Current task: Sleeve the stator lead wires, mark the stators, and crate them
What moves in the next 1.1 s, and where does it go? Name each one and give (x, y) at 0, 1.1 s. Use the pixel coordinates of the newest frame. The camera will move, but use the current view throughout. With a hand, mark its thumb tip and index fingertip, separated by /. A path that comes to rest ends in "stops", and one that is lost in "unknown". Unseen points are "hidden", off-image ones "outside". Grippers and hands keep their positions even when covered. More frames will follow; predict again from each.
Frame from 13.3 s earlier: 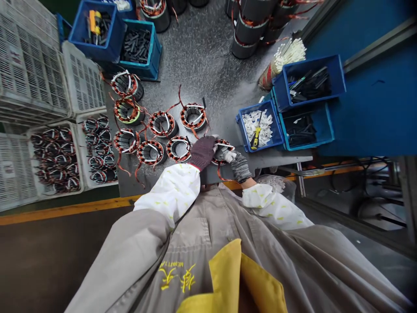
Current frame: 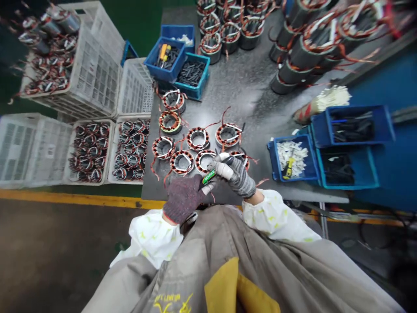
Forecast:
left hand: (209, 187)/(200, 185) (171, 161)/(171, 151)
right hand: (209, 164)/(212, 168) (174, 174)/(181, 164)

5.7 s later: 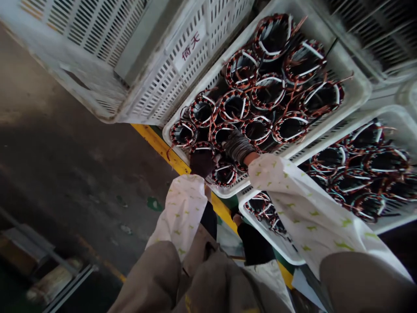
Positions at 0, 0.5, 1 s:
right hand: (223, 148)/(222, 142) (214, 178)/(217, 175) (211, 178)/(215, 178)

